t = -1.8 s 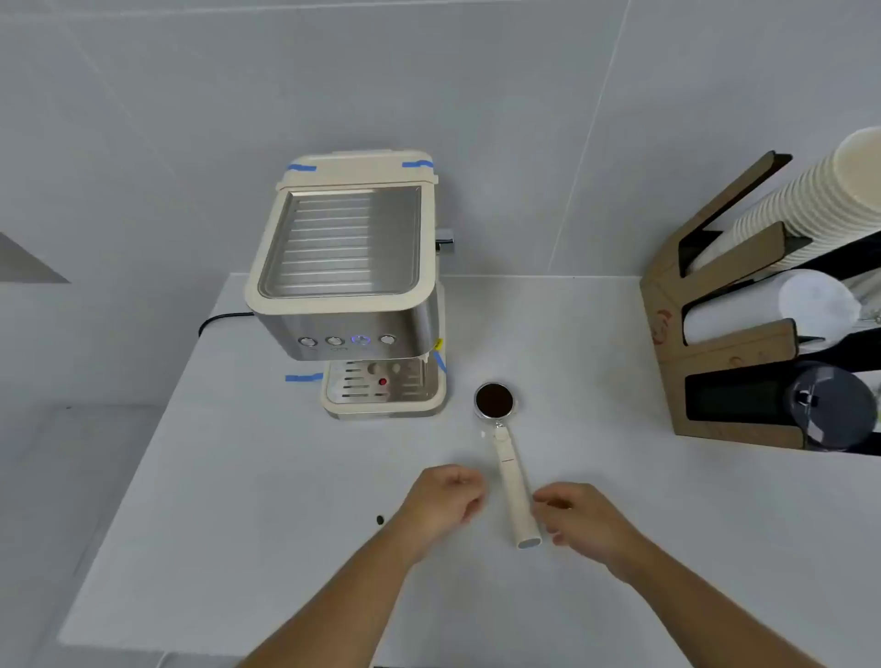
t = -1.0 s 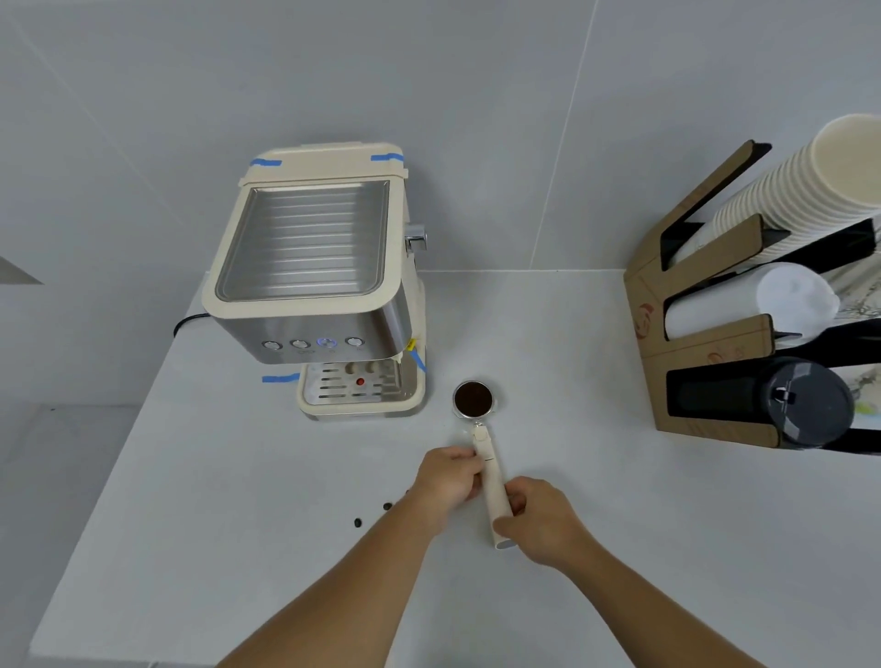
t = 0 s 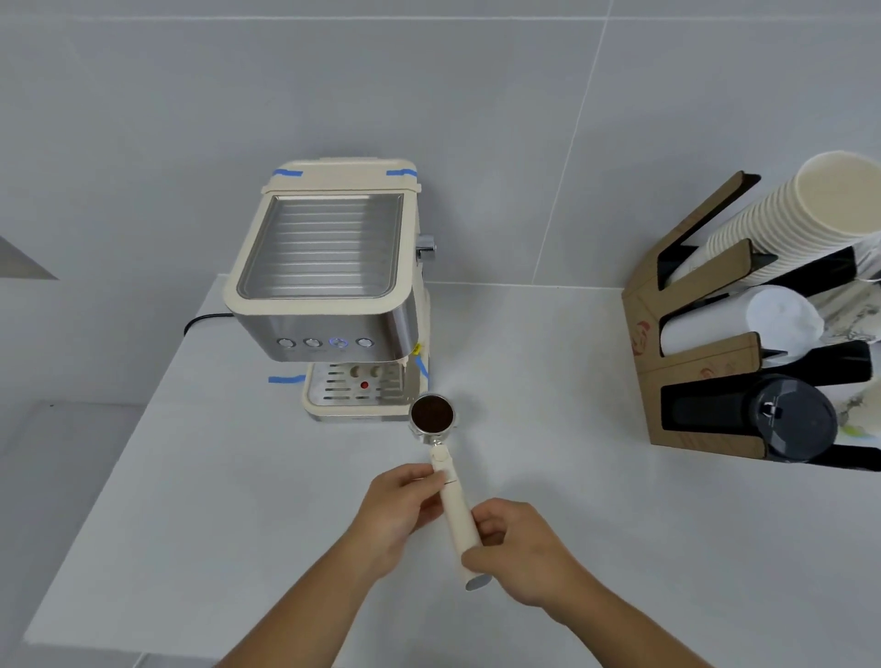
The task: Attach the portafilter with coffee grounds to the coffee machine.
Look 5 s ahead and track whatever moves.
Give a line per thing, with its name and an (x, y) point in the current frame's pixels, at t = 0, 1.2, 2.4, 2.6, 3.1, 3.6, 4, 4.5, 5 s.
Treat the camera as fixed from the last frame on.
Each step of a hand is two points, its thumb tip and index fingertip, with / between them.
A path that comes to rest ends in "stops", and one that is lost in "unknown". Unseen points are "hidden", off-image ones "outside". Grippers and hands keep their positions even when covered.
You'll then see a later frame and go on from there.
cream-handled portafilter: (449, 485) (323, 482) (331, 415) (333, 405) (326, 393) (291, 384) (280, 377) (264, 364) (289, 381)
left hand: (444, 477)/(449, 478) (328, 471)/(333, 464) (337, 278)/(354, 235) (340, 280)/(365, 230) stops
right hand: (470, 563)/(464, 538) (313, 556)/(318, 527) (306, 467)/(319, 433) (308, 456)/(319, 422) (296, 434)/(304, 399) (250, 401)/(276, 378) (236, 385)/(267, 369) (228, 361)/(256, 350) (247, 403)/(270, 375)

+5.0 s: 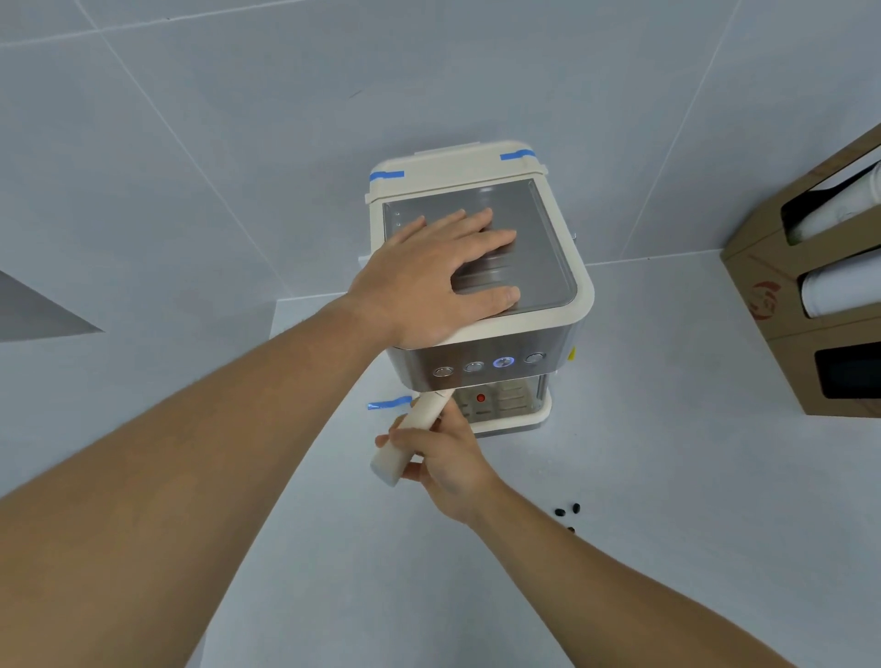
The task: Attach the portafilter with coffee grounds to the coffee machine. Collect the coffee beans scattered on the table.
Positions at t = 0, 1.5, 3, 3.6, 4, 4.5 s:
cream-handled portafilter: (428, 409) (490, 411) stops
left hand: (515, 288)/(513, 227) (509, 287)/(513, 229) (403, 423)/(428, 427) (423, 588)/(440, 581) (442, 613)/(457, 606) (500, 598)/(520, 599)
right hand: (390, 442)/(403, 406) (464, 462)/(464, 431) (585, 404)/(566, 404) (609, 482)/(599, 480) (599, 508)/(584, 492) (589, 509)/(569, 497)

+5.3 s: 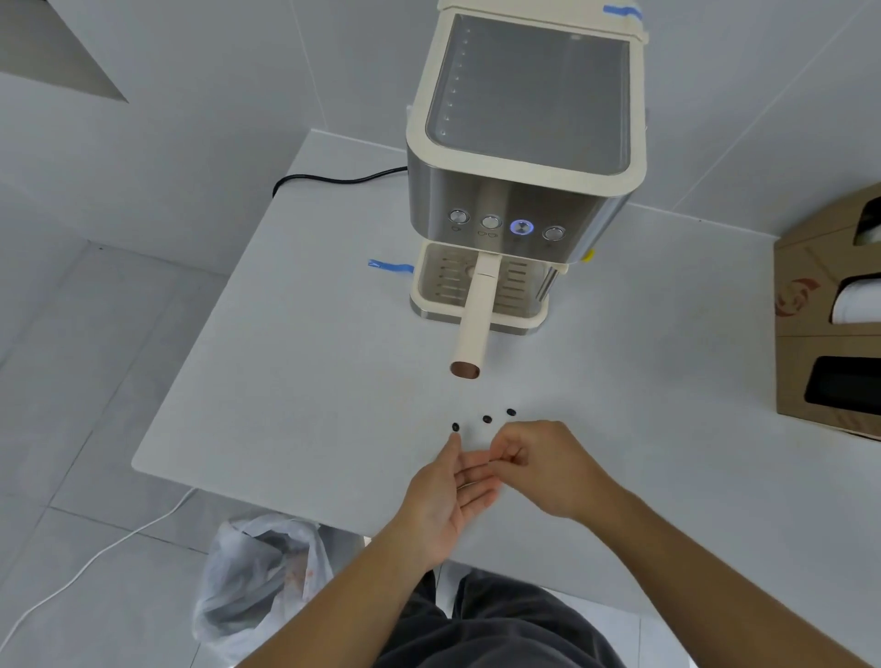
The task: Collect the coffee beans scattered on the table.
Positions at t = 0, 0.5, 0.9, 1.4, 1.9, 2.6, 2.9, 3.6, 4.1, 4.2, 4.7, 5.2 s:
dark coffee bean: (485, 461) (455, 492) (445, 493) (453, 486) hidden hidden hidden hidden hidden hidden hidden hidden
dark coffee bean: (487, 419) (487, 419) (487, 419) (487, 419) (487, 419) (487, 419) (487, 419) (469, 434) hidden hidden hidden hidden
left hand: (458, 436)/(500, 457) (448, 440)/(484, 471) (439, 441)/(475, 470) (443, 434)/(484, 460) (427, 433)/(466, 462) (423, 429)/(466, 451) (407, 430)/(448, 456) (400, 434)/(442, 457) (395, 437)/(437, 462) (390, 439)/(433, 463) (384, 438)/(427, 460) (388, 431)/(431, 454)
right hand: (493, 465)/(488, 467) (528, 435)/(519, 430) (520, 431)/(518, 438) (468, 471)/(469, 469) (517, 408)/(514, 408) (444, 470)/(441, 474) (495, 420)/(488, 413) (476, 431)/(473, 435) (464, 438)/(456, 428) (469, 441)/(461, 429) (456, 448)/(455, 453) (443, 429)/(432, 414)

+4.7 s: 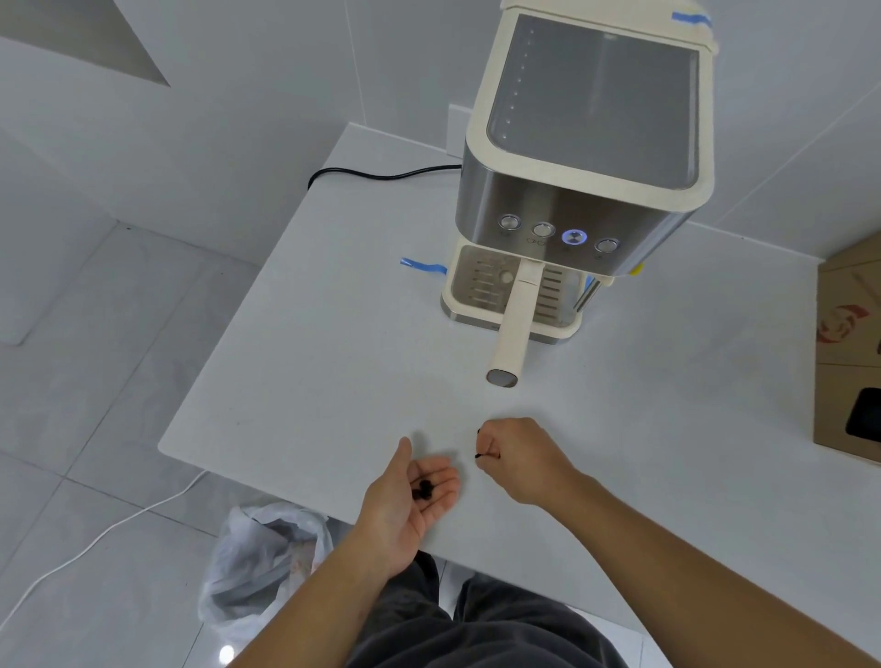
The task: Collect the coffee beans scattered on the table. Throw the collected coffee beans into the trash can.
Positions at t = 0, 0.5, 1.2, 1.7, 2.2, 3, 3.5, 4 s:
left hand: (410, 440)/(452, 466) (415, 433)/(456, 459) (384, 414)/(425, 442) (362, 410)/(401, 439) (352, 437)/(387, 466) (222, 648)/outside outside outside
right hand: (481, 455)/(480, 459) (470, 435)/(459, 419) (491, 426)/(486, 432) (494, 427)/(489, 436) (487, 453)/(473, 451) (361, 551)/(345, 557) (213, 642)/(195, 650) (227, 603)/(210, 613)

